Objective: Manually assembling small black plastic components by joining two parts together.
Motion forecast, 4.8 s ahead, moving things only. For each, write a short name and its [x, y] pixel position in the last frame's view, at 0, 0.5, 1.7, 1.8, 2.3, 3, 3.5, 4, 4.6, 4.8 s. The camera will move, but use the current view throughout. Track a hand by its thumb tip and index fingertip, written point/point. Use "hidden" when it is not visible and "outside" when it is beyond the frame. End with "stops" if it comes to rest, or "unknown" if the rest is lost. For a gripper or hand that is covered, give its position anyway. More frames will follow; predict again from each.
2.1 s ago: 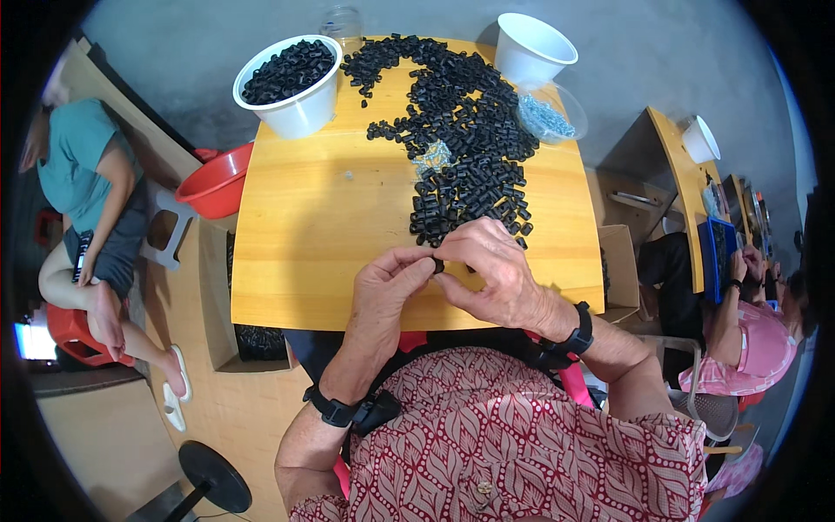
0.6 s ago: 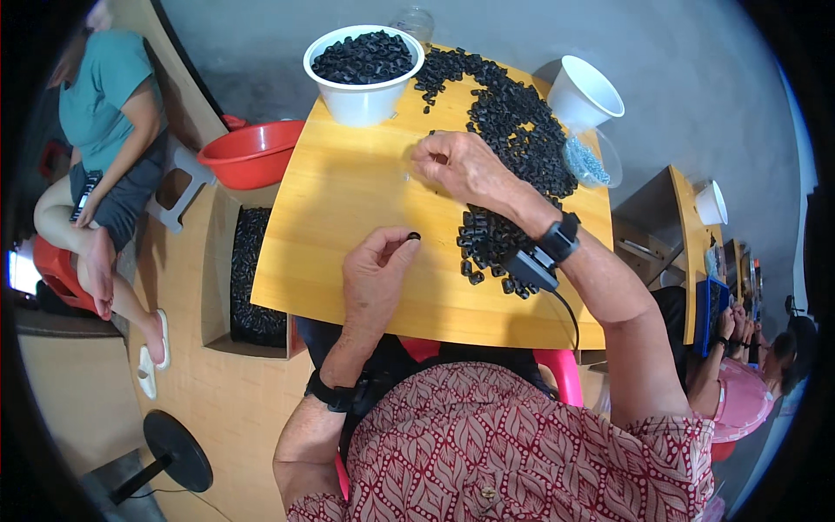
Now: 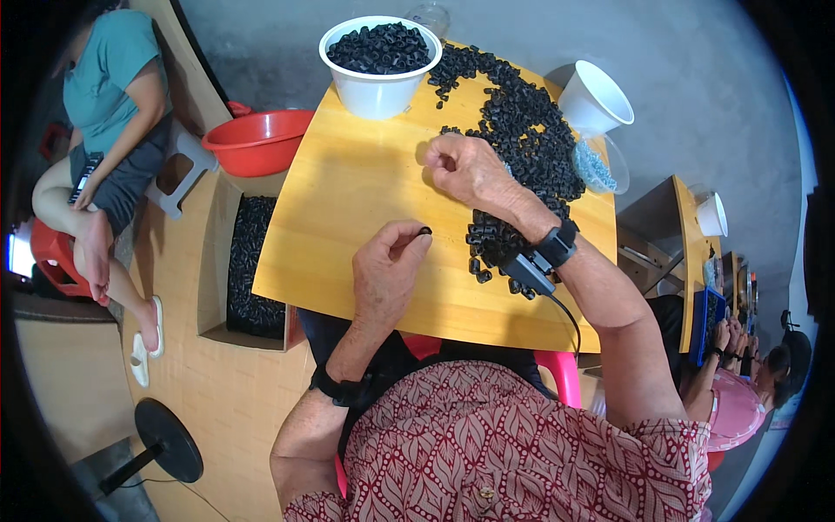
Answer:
black plastic housing piece: [425, 231] [426, 229] [443, 241] [443, 240] [447, 244] [455, 247] [448, 251] [429, 240] [435, 242] [436, 241]
small metal spring clip: [434, 197] [434, 197] [450, 241] [448, 239] hidden hidden hidden hidden hidden hidden
left hand: [424, 239]/[421, 230] [426, 237]/[423, 227] [444, 247]/[439, 233] [444, 247]/[439, 232] [447, 250]/[443, 237] [452, 254]/[448, 242] [438, 253]/[442, 242] [425, 248]/[424, 236] [431, 250]/[428, 238] [432, 249]/[429, 237]
right hand: [438, 174]/[442, 171] [456, 191]/[448, 175] [459, 244]/[461, 241] [457, 244]/[459, 240] [465, 251]/[460, 242] [465, 259]/[468, 250] [461, 278]/[457, 255] [493, 134]/[487, 125] [454, 150]/[450, 149] [464, 154]/[461, 150]

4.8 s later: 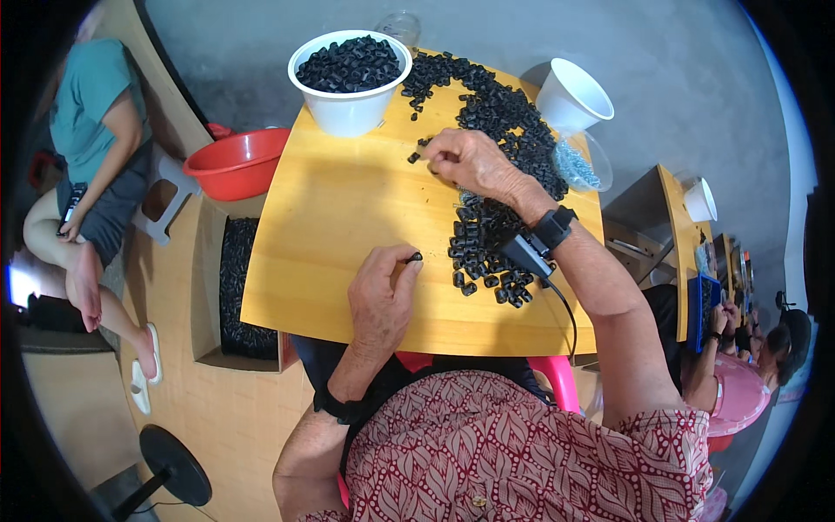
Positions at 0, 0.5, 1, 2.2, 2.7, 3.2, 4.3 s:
black plastic housing piece: [416, 257] [418, 258] [417, 256] [448, 262] [451, 266] [454, 268] [460, 276]
left hand: [413, 265]/[408, 254] [414, 265]/[410, 254] [414, 263]/[410, 254] [446, 272]/[447, 254] [449, 275]/[446, 258] [452, 279]/[451, 261] [458, 286]/[454, 269]
right hand: [439, 165]/[436, 161] [431, 152]/[433, 151] [440, 171]/[435, 166] [469, 258]/[459, 247] [467, 268]/[458, 257] [463, 274]/[458, 261] [471, 281]/[469, 266]

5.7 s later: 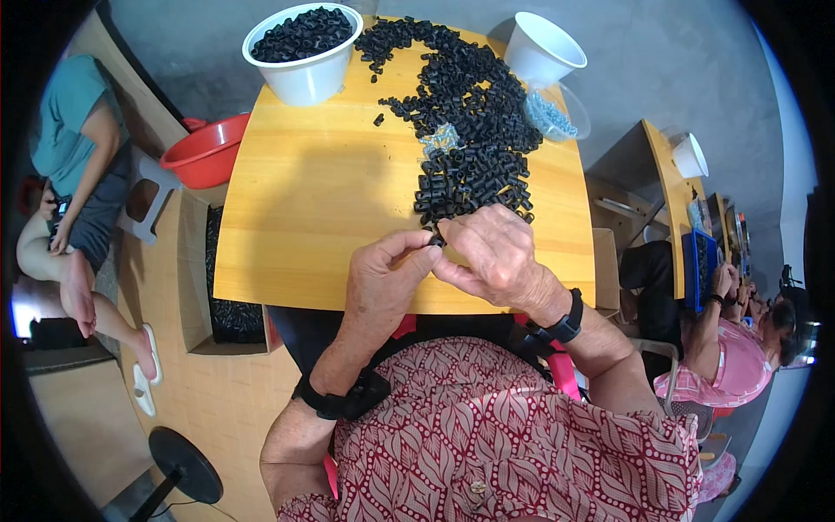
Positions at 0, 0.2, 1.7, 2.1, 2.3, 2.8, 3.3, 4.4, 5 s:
left hand: [434, 252]/[433, 241] [433, 254]/[429, 244] [172, 265]/[154, 255] [261, 226]/[239, 194] [298, 229]/[271, 192] [298, 238]/[274, 202] [285, 248]/[266, 212] [357, 245]/[355, 223] [369, 251]/[368, 233]

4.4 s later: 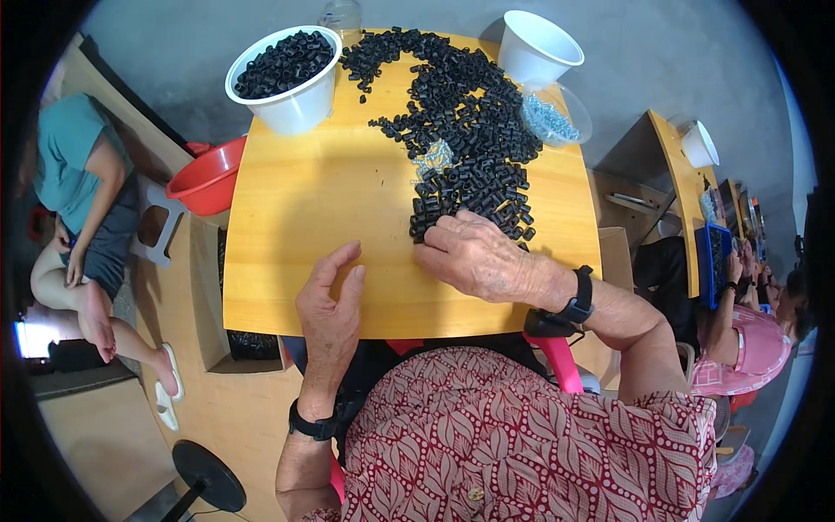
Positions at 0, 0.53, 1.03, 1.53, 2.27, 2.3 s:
black plastic housing piece: [421, 256] [421, 256] [417, 244] [397, 273] [396, 281] [397, 280]
left hand: [357, 268]/[354, 246] [369, 273]/[367, 255] [375, 275]/[375, 258] [394, 276]/[400, 259] [396, 279]/[402, 267] [397, 279]/[403, 267]
right hand: [440, 273]/[442, 264] [450, 237]/[444, 222] [429, 248]/[434, 242] [415, 281]/[413, 263] [413, 285]/[404, 270] [413, 285]/[405, 270]

